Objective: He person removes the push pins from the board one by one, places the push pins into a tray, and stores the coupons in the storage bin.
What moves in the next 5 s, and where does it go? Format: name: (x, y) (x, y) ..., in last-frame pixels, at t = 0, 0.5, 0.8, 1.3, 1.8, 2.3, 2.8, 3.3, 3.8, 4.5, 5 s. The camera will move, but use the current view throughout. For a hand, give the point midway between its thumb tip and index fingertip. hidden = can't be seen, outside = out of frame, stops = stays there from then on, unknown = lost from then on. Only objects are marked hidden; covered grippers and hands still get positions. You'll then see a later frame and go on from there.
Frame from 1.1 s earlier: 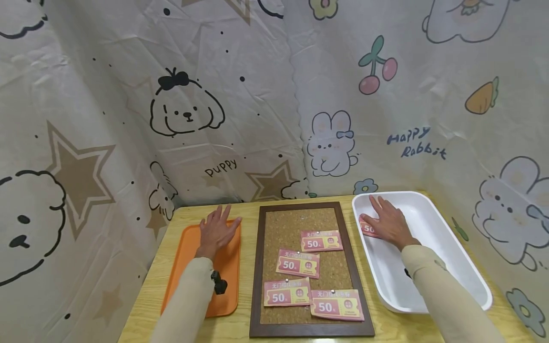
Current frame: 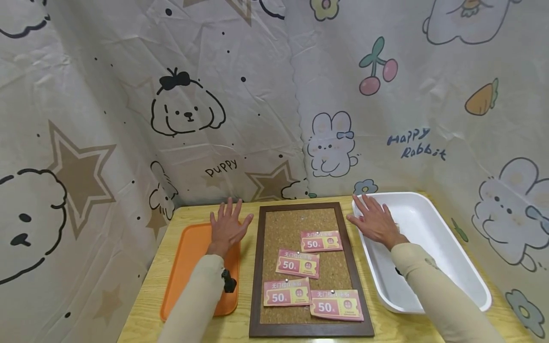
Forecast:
right hand: (349, 205) (344, 209) (341, 213) (335, 218) (331, 222) (330, 226) (330, 230) (329, 234) (329, 236) stops

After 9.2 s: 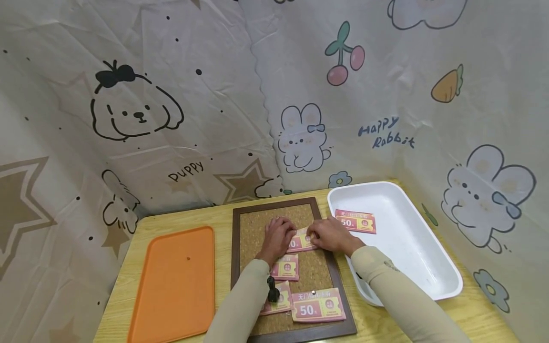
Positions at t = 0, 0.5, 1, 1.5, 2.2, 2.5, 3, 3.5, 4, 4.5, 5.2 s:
small metal push pin: (295, 231) (295, 230) (295, 230) (295, 230) (295, 230) (295, 231) (295, 230) (293, 229) (289, 226) (284, 222) (277, 221)
left hand: (294, 228) (294, 228) (294, 229) (295, 229) (295, 228) (295, 228) (295, 228) (292, 227) (289, 223) (283, 220) (276, 218)

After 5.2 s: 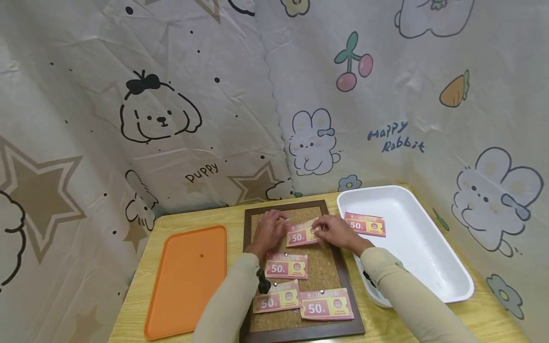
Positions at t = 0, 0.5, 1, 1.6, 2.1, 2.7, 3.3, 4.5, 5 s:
pink and yellow 50 coupon: (305, 233) (305, 229) (304, 225) (307, 221) (311, 217) (313, 216) (317, 215) (333, 212) (339, 214)
small metal push pin: (287, 221) (280, 220) (272, 219) (262, 218) (253, 218) (243, 220) (236, 224) (225, 230) (219, 235)
left hand: (286, 218) (280, 217) (272, 216) (262, 216) (253, 217) (244, 219) (238, 221) (227, 226) (220, 233)
right hand: (312, 228) (311, 225) (312, 219) (316, 216) (321, 213) (324, 212) (329, 211) (345, 208) (351, 210)

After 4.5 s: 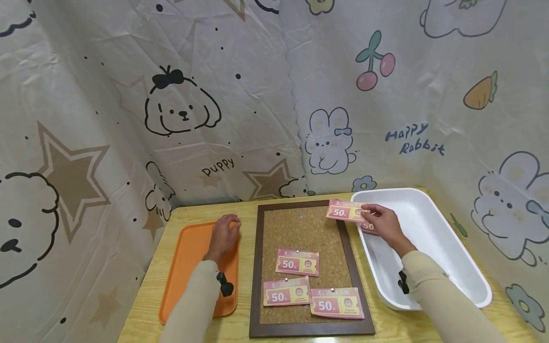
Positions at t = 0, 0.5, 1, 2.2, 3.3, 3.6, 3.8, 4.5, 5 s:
pink and yellow 50 coupon: (347, 212) (353, 214) (354, 215) (363, 217) (374, 225) stops
small metal push pin: (238, 224) (232, 229) (228, 234) (221, 242) (216, 247) stops
left hand: (241, 221) (234, 227) (230, 231) (222, 238) (219, 243) (219, 244) (219, 244) (219, 243) (212, 235)
right hand: (359, 208) (365, 211) (369, 213) (375, 222) (383, 229) (383, 230) (383, 231) (385, 230) (386, 222)

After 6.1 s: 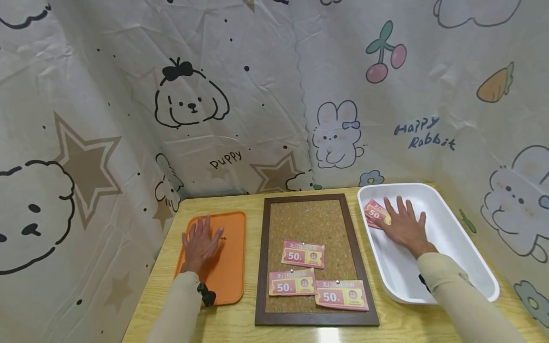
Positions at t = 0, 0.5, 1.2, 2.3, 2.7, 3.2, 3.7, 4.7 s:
right hand: (377, 207) (369, 203) (349, 202) (328, 210) (325, 215) unknown

